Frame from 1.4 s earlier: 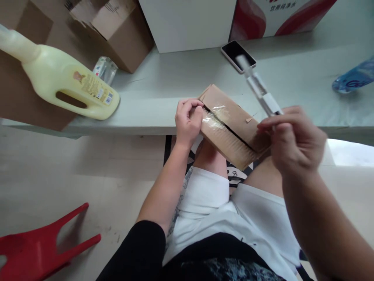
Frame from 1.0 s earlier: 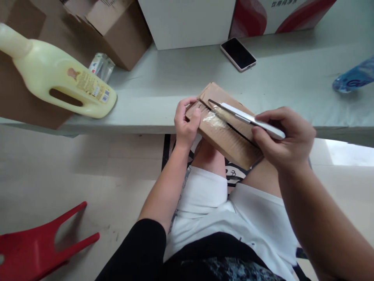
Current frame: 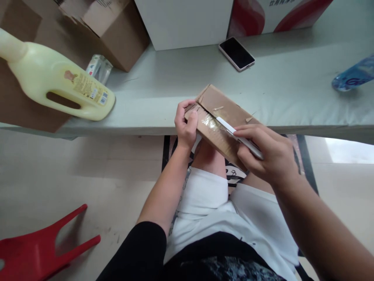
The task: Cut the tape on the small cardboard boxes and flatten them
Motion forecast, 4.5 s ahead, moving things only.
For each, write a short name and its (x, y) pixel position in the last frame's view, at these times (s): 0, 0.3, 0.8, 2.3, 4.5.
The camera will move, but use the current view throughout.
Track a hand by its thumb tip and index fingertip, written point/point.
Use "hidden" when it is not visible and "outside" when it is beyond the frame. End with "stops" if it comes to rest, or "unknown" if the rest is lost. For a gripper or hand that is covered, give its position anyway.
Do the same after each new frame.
white utility knife: (237, 134) (246, 138) hidden (271, 96) (271, 96)
small brown cardboard box: (222, 125) (223, 126) (231, 129) (213, 138) (206, 130)
left hand: (194, 111)/(194, 103) (194, 108)/(195, 102) (192, 109)/(194, 102) (182, 111)/(189, 112) (165, 121)/(174, 123)
right hand: (242, 146)/(231, 140) (251, 148)/(243, 144) unknown

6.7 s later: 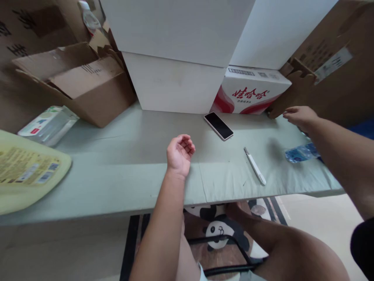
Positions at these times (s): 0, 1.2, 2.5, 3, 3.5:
small brown cardboard box: (85, 87) (86, 84) (233, 170) (214, 161) (255, 152)
left hand: (182, 137)/(187, 138) (129, 152)/(130, 156) (215, 146)/(213, 134) (178, 143)/(186, 138) (224, 158)/(220, 180)
right hand: (279, 111)/(282, 114) (60, 124)/(53, 118) (270, 182)/(262, 170) (263, 175)/(241, 167) (286, 187)/(287, 161)

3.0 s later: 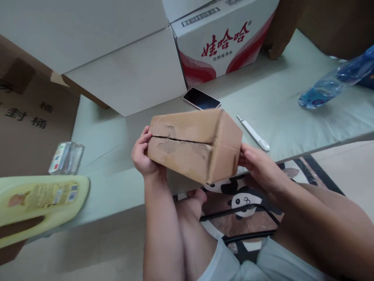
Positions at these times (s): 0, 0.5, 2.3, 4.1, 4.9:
white utility knife: (254, 133) hidden (274, 173) (258, 134) (256, 119)
small brown cardboard box: (193, 146) (225, 124) (203, 160) hidden (219, 158)
left hand: (144, 142)/(150, 135) (195, 142)/(204, 164) (167, 138)/(171, 132) unknown
right hand: (242, 149)/(223, 143) (264, 159)/(264, 124) (261, 173)/(253, 171) (245, 151)/(251, 130) (254, 157)/(245, 133)

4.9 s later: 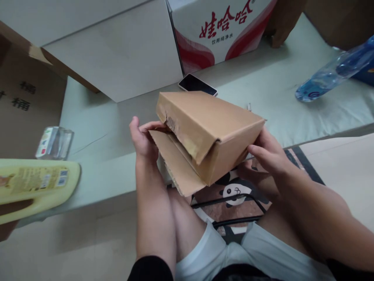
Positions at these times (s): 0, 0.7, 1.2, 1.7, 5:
small brown cardboard box: (205, 140) (203, 122) (211, 124) (183, 109) outside
left hand: (133, 115)/(160, 126) (148, 117)/(174, 125) unknown
right hand: (244, 146)/(237, 122) (244, 132)/(240, 131) (262, 126)/(252, 129) (265, 119)/(267, 107) (240, 1)/outside

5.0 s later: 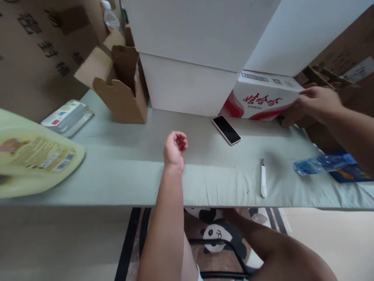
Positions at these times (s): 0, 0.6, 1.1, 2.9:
small brown cardboard box: (313, 101) (301, 113) stops
small brown cardboard box: (120, 87) (114, 90) (204, 176) (267, 145)
left hand: (175, 132)/(183, 137) (139, 137)/(149, 142) (144, 136)/(160, 131) (209, 139)/(212, 142)
right hand: (285, 99)/(286, 98) (127, 106)/(122, 103) (263, 175)/(261, 186) (286, 196)/(264, 167)

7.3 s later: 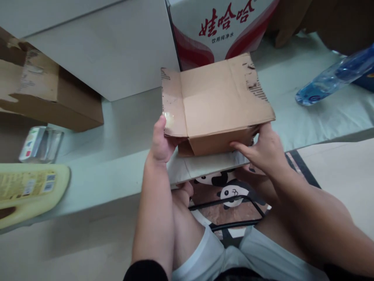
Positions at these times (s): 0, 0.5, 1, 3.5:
small brown cardboard box: (215, 105) (219, 118) (190, 113) outside
left hand: (156, 109)/(173, 113) (167, 120)/(165, 121) (139, 111)/(152, 119) (122, 120)/(128, 120)
right hand: (231, 139)/(246, 125) (274, 124)/(262, 123) (262, 120)/(268, 107) outside

